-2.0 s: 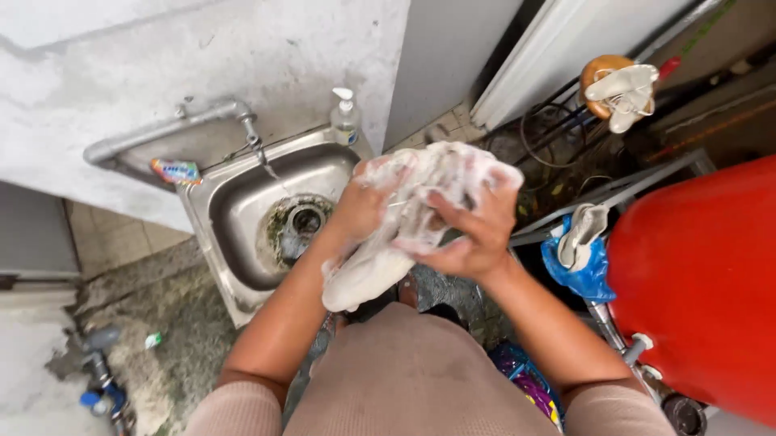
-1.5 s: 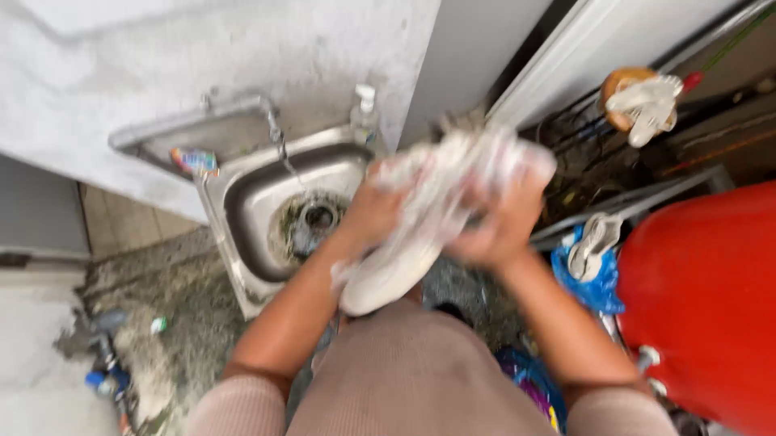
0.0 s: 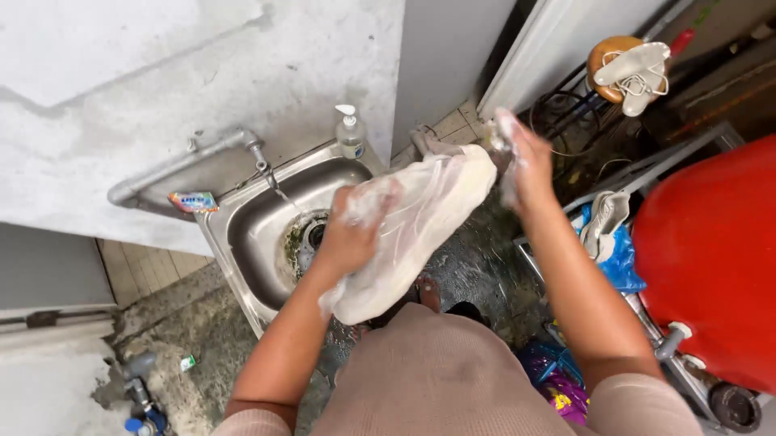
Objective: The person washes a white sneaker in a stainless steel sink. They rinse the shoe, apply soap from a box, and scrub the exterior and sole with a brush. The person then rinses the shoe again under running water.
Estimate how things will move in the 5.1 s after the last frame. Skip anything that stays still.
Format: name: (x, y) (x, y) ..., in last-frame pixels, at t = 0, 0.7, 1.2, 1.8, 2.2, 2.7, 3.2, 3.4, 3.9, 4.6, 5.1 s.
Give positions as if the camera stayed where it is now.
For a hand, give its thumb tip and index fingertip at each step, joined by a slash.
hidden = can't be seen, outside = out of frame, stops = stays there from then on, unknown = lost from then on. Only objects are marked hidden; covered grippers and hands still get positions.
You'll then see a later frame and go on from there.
soapy white sneaker: (412, 230) (446, 225) (441, 231) (440, 222) (419, 204) (424, 199) (449, 198) (450, 205) (428, 191) (446, 186) (419, 179)
small scrub brush: (502, 151) (486, 190) (474, 217) (479, 210) (466, 211) (470, 211) (467, 224) (466, 222) (463, 163) (449, 223) (455, 157)
left hand: (384, 216)/(387, 180) (442, 233)/(432, 219) (435, 192)/(418, 224) (434, 198)/(427, 208) (426, 244)/(406, 234) (418, 266)/(396, 192) (468, 254)/(462, 197) (446, 273)/(450, 214) (443, 261)/(437, 206) (446, 270)/(438, 204) (438, 264)/(430, 202)
right hand: (492, 131)/(487, 115) (485, 189)/(455, 181) (489, 203)/(457, 196) (502, 194)/(465, 178) (496, 209)/(467, 183) (467, 243)/(483, 181) (429, 251)/(450, 190) (423, 247)/(441, 189) (424, 223)/(438, 172) (445, 260)/(444, 194) (433, 240)/(435, 185)

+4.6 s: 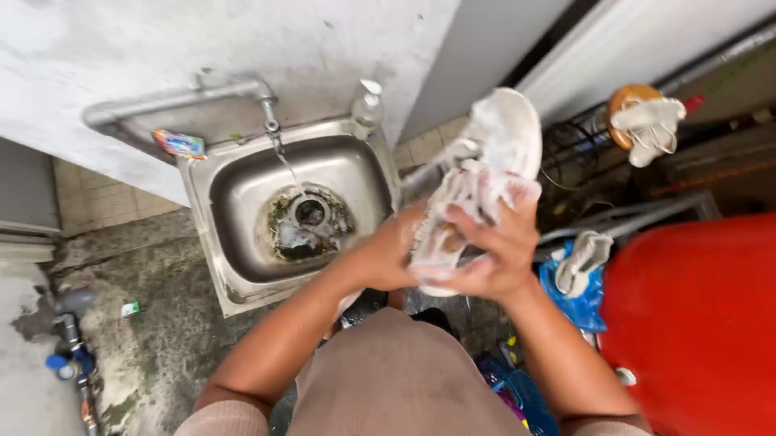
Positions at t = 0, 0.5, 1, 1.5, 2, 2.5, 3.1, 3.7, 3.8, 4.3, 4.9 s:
soapy white sneaker: (479, 179) (451, 165) (485, 212) (448, 218) (454, 199) (419, 171) (410, 142) (397, 145) (397, 140) (393, 159) (398, 209)
small scrub brush: (467, 218) (495, 149) (559, 180) (500, 209) (482, 209) (477, 144) (432, 194) (411, 192) (434, 133) (464, 204) (468, 184)
left hand: (458, 269)/(463, 196) (451, 261)/(455, 192) (453, 269)/(458, 211) (426, 236)/(441, 204) (438, 194)/(446, 180) (417, 152)/(430, 154) (383, 141)/(409, 128) (381, 152)/(391, 148) (391, 152)/(397, 151) (386, 167)/(368, 149) (411, 233)/(407, 222)
right hand: (454, 256)/(468, 185) (450, 234)/(463, 174) (575, 176)/(557, 141) (512, 210)/(511, 180) (429, 241)/(458, 182) (431, 214)/(449, 163) (397, 229)/(411, 173) (398, 219)/(403, 156) (401, 214)/(408, 151) (486, 173)/(457, 169) (486, 174)/(474, 170)

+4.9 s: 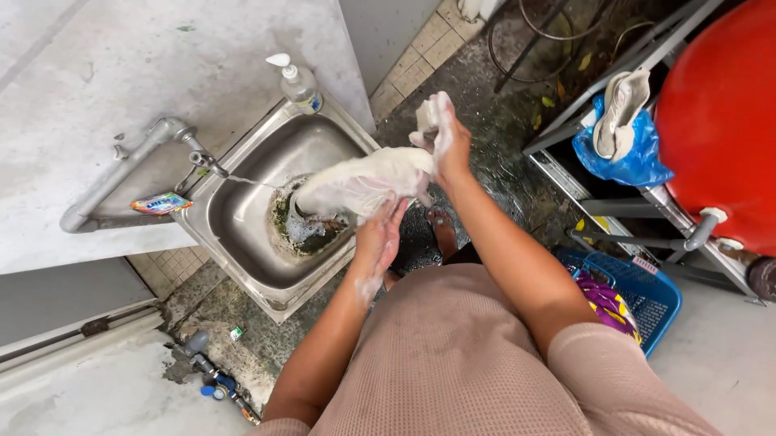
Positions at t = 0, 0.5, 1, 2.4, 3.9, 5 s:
soapy white sneaker: (366, 184) (388, 188) (394, 180) (398, 192) stops
small scrub brush: (429, 121) (433, 144) (443, 155) (428, 173) (442, 156) (436, 166)
left hand: (391, 200)/(386, 190) (418, 208)/(413, 202) (449, 223)/(432, 206) (397, 197)/(390, 184) (387, 217)/(366, 195) (397, 203)/(385, 200)
right hand: (440, 103)/(431, 102) (442, 128)/(435, 127) (442, 146)/(452, 130) (404, 188)/(419, 158) (426, 168)/(435, 158) (419, 166)/(433, 145)

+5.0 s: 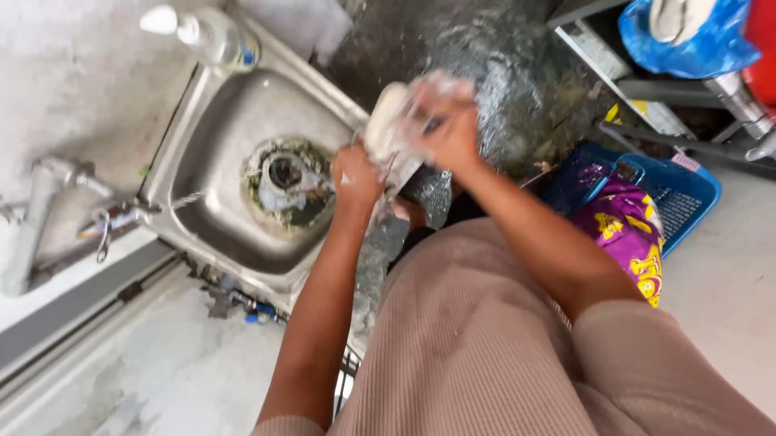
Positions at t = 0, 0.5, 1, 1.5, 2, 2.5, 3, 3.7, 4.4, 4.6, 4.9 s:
soapy white sneaker: (388, 143) (392, 137) (390, 150) (382, 140) (393, 124) (380, 148) (378, 158) (384, 162) (373, 178) (372, 165) (380, 170)
small scrub brush: (430, 111) (435, 96) (434, 125) (408, 128) (444, 84) (502, 121) (488, 119) (419, 126) (415, 148) (412, 111) (421, 118)
left hand: (389, 152)/(374, 149) (383, 170)/(355, 146) (385, 156)/(365, 149) (369, 143)/(366, 152) (396, 141)/(361, 132) (384, 168)/(345, 134) (398, 178)/(374, 140) (406, 180)/(377, 153) (404, 153)/(392, 135) (402, 157)/(392, 136) (411, 152)/(396, 136)
right hand: (408, 114)/(423, 80) (411, 109)/(418, 90) (405, 129)/(425, 92) (381, 141)/(398, 104) (430, 87)/(443, 71) (511, 86)/(497, 103) (494, 93)/(485, 106) (408, 144)/(415, 88) (405, 138)/(405, 104) (397, 138)/(396, 95) (400, 134)/(396, 90)

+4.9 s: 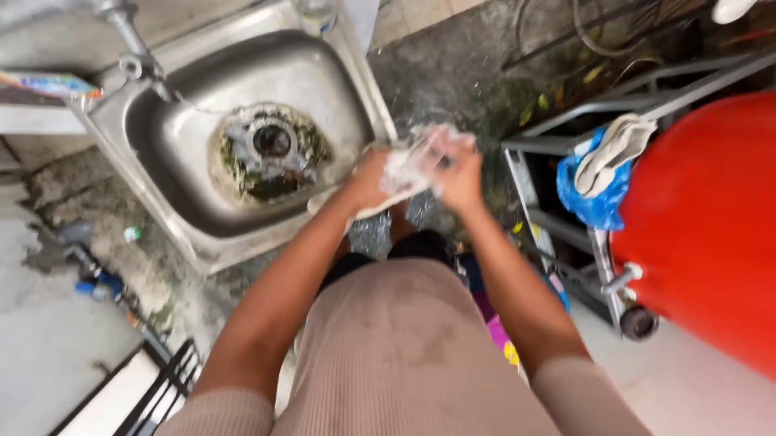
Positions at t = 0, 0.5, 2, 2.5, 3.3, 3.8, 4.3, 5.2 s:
soapy white sneaker: (388, 179) (387, 155) (394, 158) (396, 173) (390, 155) (376, 185) (378, 172) (372, 163)
small scrub brush: (434, 155) (440, 123) (458, 137) (450, 150) (449, 131) (436, 163) (416, 167) (447, 149)
left hand: (419, 177)/(408, 159) (418, 180)/(393, 154) (409, 182)/(394, 148) (409, 180)/(407, 159) (406, 178)/(394, 149) (398, 202)/(401, 169) (428, 178)/(418, 172) (417, 187)/(418, 174)
right hand: (409, 159)/(426, 123) (422, 139)/(432, 120) (431, 154)/(443, 134) (416, 155)/(438, 129) (426, 144)/(432, 126) (441, 147)/(443, 133) (401, 169)/(433, 142) (415, 156)/(437, 141)

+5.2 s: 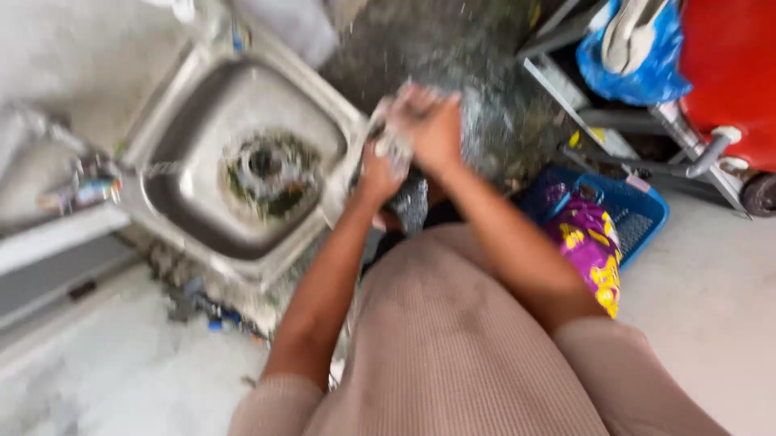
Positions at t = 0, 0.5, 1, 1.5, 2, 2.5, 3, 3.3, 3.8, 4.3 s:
soapy white sneaker: (366, 157) (370, 171) (351, 178) (347, 186) (341, 171) (343, 154) (364, 161) (362, 162) (370, 173) (370, 180)
small scrub brush: (412, 115) (425, 120) (394, 137) (378, 153) (393, 133) (406, 127) (396, 149) (395, 118) (391, 126) (368, 142)
left hand: (418, 162)/(415, 148) (415, 168)/(410, 151) (403, 164)/(402, 149) (400, 162)/(395, 148) (393, 160)/(377, 155) (392, 159)/(392, 153) (381, 170)/(378, 177) (373, 172)/(369, 176) (382, 163)/(375, 145) (382, 182)/(377, 159)
right hand: (382, 137)/(401, 112) (397, 122)/(405, 114) (375, 132)/(388, 114) (377, 135)/(378, 121) (381, 131)/(390, 109) (386, 128)/(404, 103) (380, 140)/(396, 115) (368, 127)/(376, 109) (371, 121)/(379, 93) (366, 128)/(367, 104)

